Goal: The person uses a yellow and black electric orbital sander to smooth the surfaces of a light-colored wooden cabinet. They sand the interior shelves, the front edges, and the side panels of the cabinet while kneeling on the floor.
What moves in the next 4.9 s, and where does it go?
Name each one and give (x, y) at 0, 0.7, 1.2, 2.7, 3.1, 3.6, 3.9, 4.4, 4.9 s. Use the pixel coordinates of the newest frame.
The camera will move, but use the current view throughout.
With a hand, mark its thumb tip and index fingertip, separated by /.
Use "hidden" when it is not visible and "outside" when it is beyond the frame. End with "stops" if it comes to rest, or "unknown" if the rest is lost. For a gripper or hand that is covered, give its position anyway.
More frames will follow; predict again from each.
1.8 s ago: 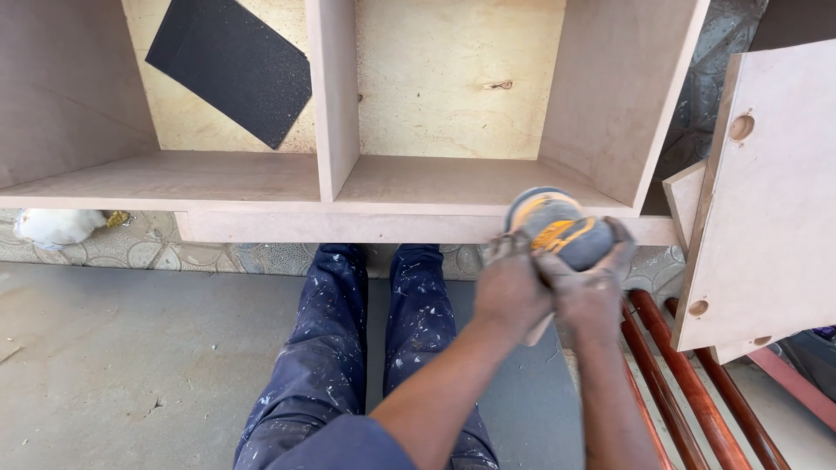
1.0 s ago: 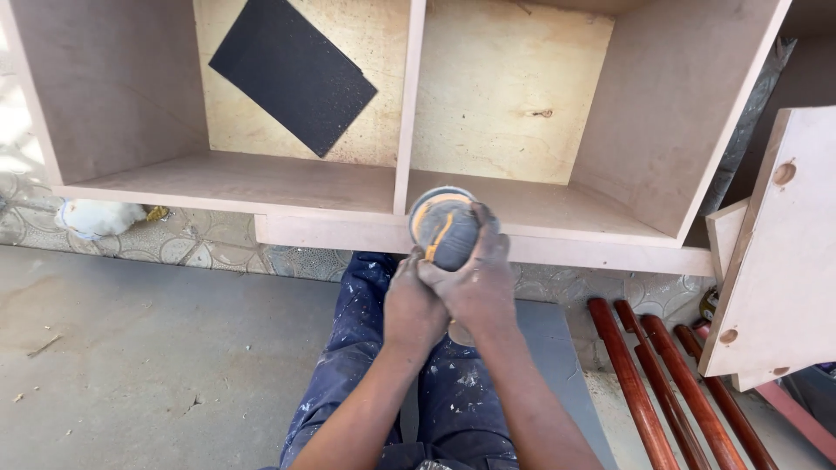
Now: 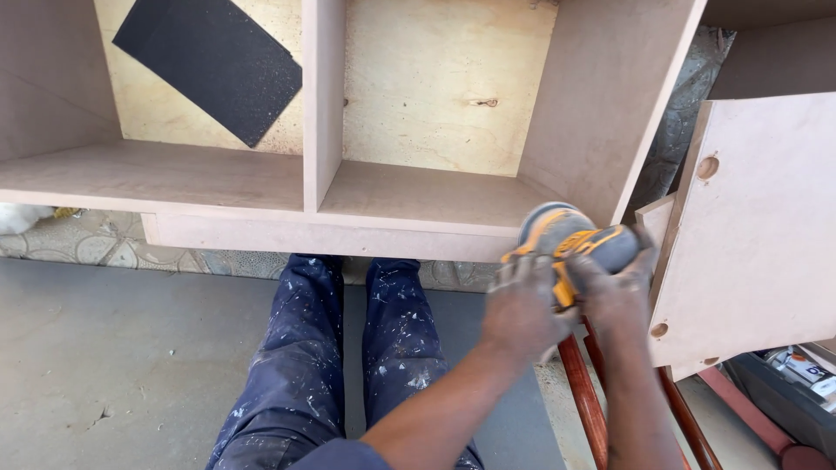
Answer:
yellow and black orbital sander: (575, 248) (377, 193) (361, 200) (436, 207) (362, 194) (356, 195) (348, 195) (339, 197) (356, 199)
left hand: (575, 314)/(543, 259) (411, 241)/(356, 209) (388, 266)/(342, 224) (434, 295)/(399, 231) (363, 277)/(331, 222) (367, 282)/(333, 223) (358, 277)/(326, 222) (351, 280)/(316, 225) (366, 285)/(324, 233)
right hand: (561, 249)/(633, 228) (336, 181)/(394, 137) (337, 188)/(387, 147) (405, 232)/(475, 187) (324, 222)/(401, 171) (321, 219)/(394, 165) (309, 215)/(381, 157) (302, 227)/(372, 169) (319, 234)/(386, 177)

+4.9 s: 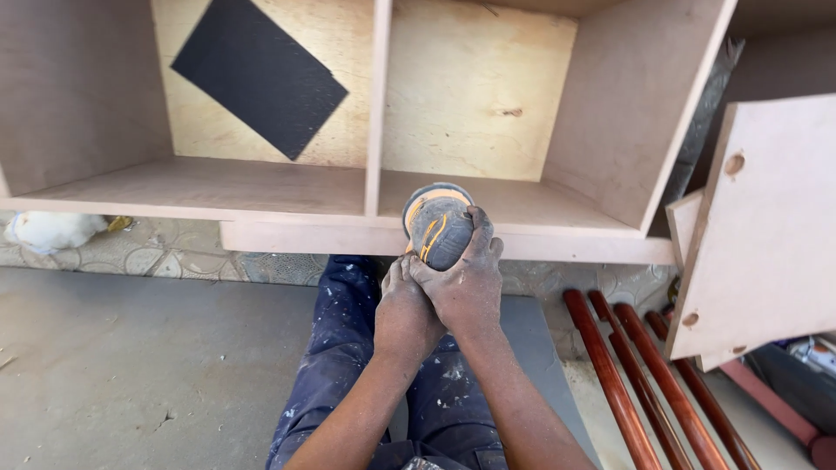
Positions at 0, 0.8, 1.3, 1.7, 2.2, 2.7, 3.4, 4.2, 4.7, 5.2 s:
yellow and black orbital sander: (440, 228) (670, 269) (583, 243) (452, 215) (538, 230) (675, 256) (707, 164) outside (725, 226) (727, 290)
left hand: (449, 305)/(407, 258) (643, 335)/(624, 274) (569, 316)/(536, 262) (455, 285)/(429, 249) (518, 295)/(493, 247) (645, 312)/(622, 260) (685, 227)/(647, 187) (766, 49)/(744, 17) (688, 236)/(667, 218) (779, 186)/(721, 163)
right hand: (414, 263)/(472, 209) (659, 281)/(716, 272) (560, 266)/(622, 233) (421, 249)/(483, 200) (516, 251)/(588, 227) (669, 264)/(713, 260) (695, 179)/(740, 146) outside (701, 245)/(748, 221) (716, 306)/(747, 297)

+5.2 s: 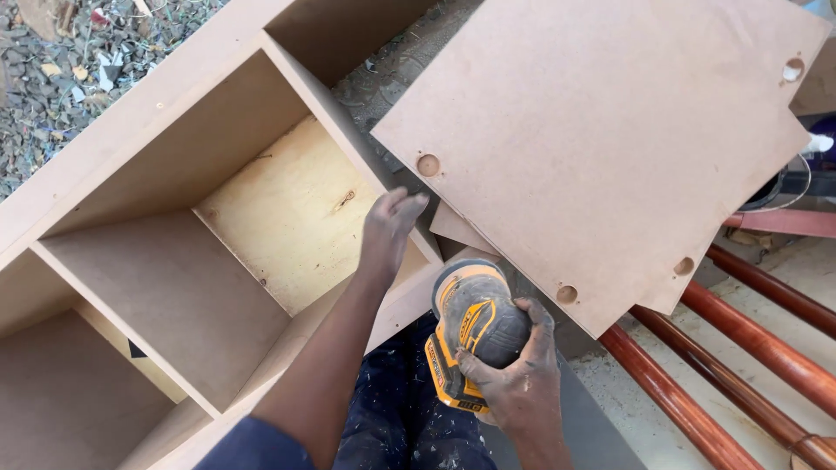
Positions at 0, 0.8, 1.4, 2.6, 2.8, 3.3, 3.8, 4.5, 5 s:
yellow and black orbital sander: (475, 326) (492, 279) (331, 214) (413, 307) (442, 341) (471, 414) (380, 456) (407, 393) (285, 455)
stack of wooden door panels with hinge holes: (594, 131) (464, 109) (264, 138) (219, 44) (199, 44) stops
left hand: (421, 200)/(405, 192) (304, 142)/(300, 146) (117, 215)/(136, 227) (230, 183)/(247, 202) (338, 263)/(340, 293) (411, 324)/(412, 302) (409, 328)/(376, 333) (356, 353)/(328, 364) (354, 364)/(331, 347)
right hand: (462, 363)/(521, 301) (478, 316)/(536, 245) (327, 248)/(340, 163) (406, 347)/(461, 276) (425, 372)/(492, 318) (469, 445)/(522, 396) outside/(426, 431) (419, 403)/(452, 382) (294, 456)/(325, 426)

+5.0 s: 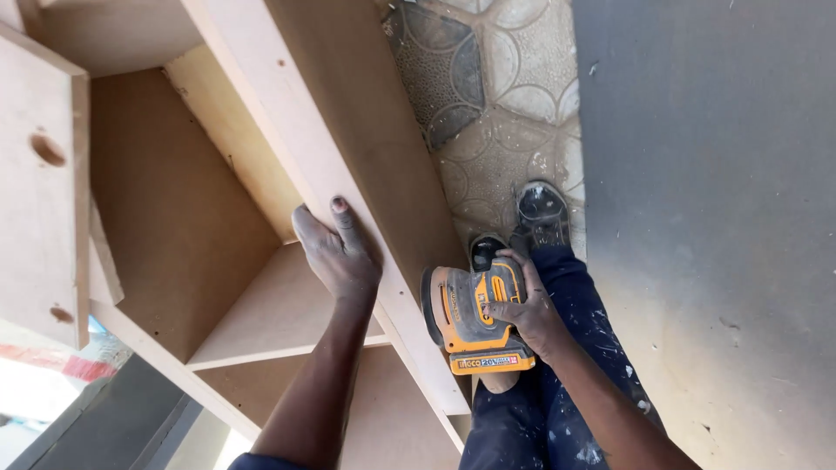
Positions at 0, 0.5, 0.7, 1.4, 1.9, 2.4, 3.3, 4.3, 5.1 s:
yellow and black orbital sander: (475, 317) (431, 196) (462, 283) (440, 268) (482, 370) (433, 278) (470, 348) (466, 339) (430, 256)
left hand: (338, 199)/(331, 212) (328, 194)/(327, 211) (328, 192)/(322, 211) (305, 219)/(311, 228) (342, 252)/(310, 246) (327, 252)/(302, 243) (350, 256)/(293, 248) (326, 216)/(321, 241) (313, 222)/(320, 248)
right hand: (480, 311)/(498, 253) (434, 188)/(461, 114) (463, 276)/(486, 216) (447, 259)/(464, 198) (487, 367)/(498, 314) (442, 272)/(455, 207) (476, 341)/(487, 288) (473, 334)/(477, 270) (438, 244)/(451, 194)

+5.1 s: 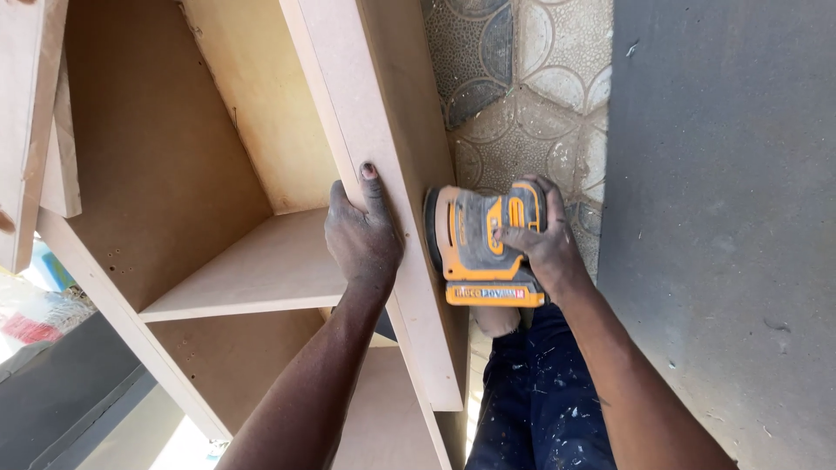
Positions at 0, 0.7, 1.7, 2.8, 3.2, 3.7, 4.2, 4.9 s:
yellow and black orbital sander: (485, 244) (477, 262) (487, 259) (485, 277) (494, 248) (483, 272) (521, 313) (514, 284)
left hand: (369, 162)/(368, 202) (375, 175)/(365, 211) (368, 174)/(374, 205) (375, 183)/(381, 209) (367, 198)/(386, 221) (339, 210)/(382, 214) (391, 102)/(391, 125) (405, 55)/(389, 102)
right hand: (498, 230)/(523, 180) (489, 249)/(515, 199) (488, 245)/(524, 195) (487, 262)/(516, 210) (504, 262)/(547, 186) (493, 328)/(502, 257) (539, 334)/(574, 254) (525, 271)/(548, 237)

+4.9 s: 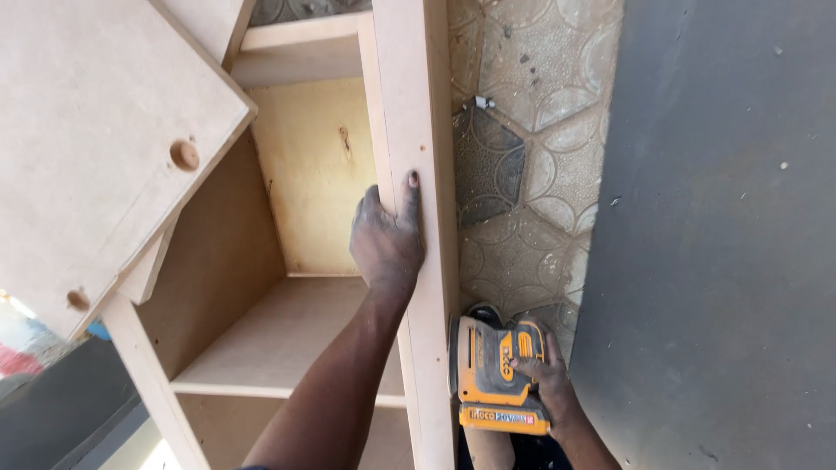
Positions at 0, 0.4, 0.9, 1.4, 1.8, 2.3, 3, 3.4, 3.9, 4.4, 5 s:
yellow and black orbital sander: (498, 372) (496, 139) (496, 336) (483, 209) (503, 293) (506, 196) (500, 155) (497, 160) (500, 233) (508, 168) (507, 102)
left hand: (416, 176)/(395, 206) (418, 188)/(395, 215) (403, 179)/(390, 212) (389, 173)/(389, 208) (410, 164)/(398, 199) (411, 115)/(378, 94) outside/(380, 66) outside/(380, 65) outside/(381, 68) (393, 4)/(394, 78) outside/(397, 72)
right hand: (509, 362)/(530, 327) (518, 121)/(541, 84) (511, 324)/(529, 286) (481, 199)/(517, 138) (524, 279)/(542, 229) (520, 188)/(544, 127) (520, 145)/(549, 95) (519, 148)/(548, 104) (517, 222)/(539, 178) (526, 160)/(542, 95) (526, 89)/(556, 39)

